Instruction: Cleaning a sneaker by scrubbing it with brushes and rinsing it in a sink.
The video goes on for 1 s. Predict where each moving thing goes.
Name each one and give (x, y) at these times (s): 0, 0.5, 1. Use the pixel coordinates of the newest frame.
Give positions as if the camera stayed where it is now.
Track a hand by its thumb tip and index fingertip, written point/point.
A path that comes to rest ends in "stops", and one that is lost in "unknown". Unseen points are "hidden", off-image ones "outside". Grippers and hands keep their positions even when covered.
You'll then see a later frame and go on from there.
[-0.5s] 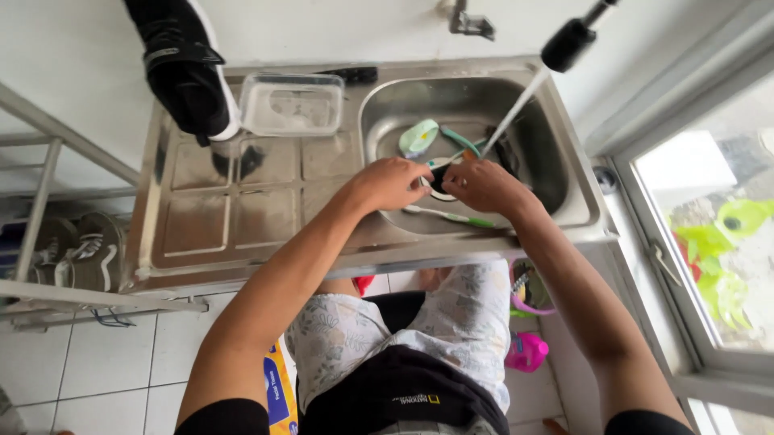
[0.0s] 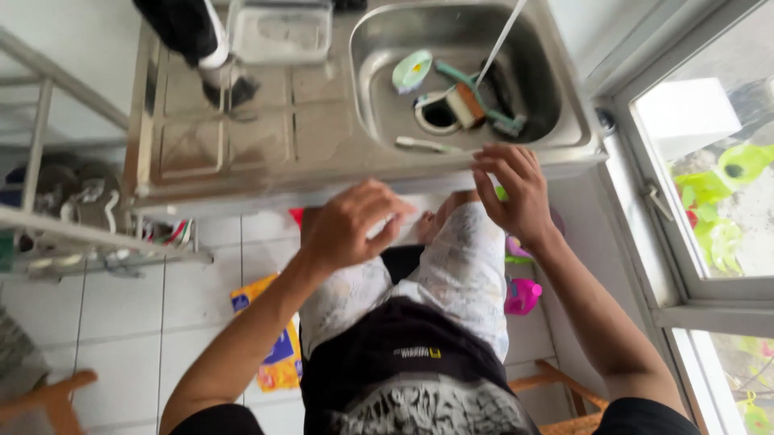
left hand: (404, 216)/(405, 211) (356, 296)/(358, 264) (337, 306)/(343, 280)
right hand: (472, 173)/(469, 170) (460, 274)/(450, 254) (482, 290)/(479, 262)

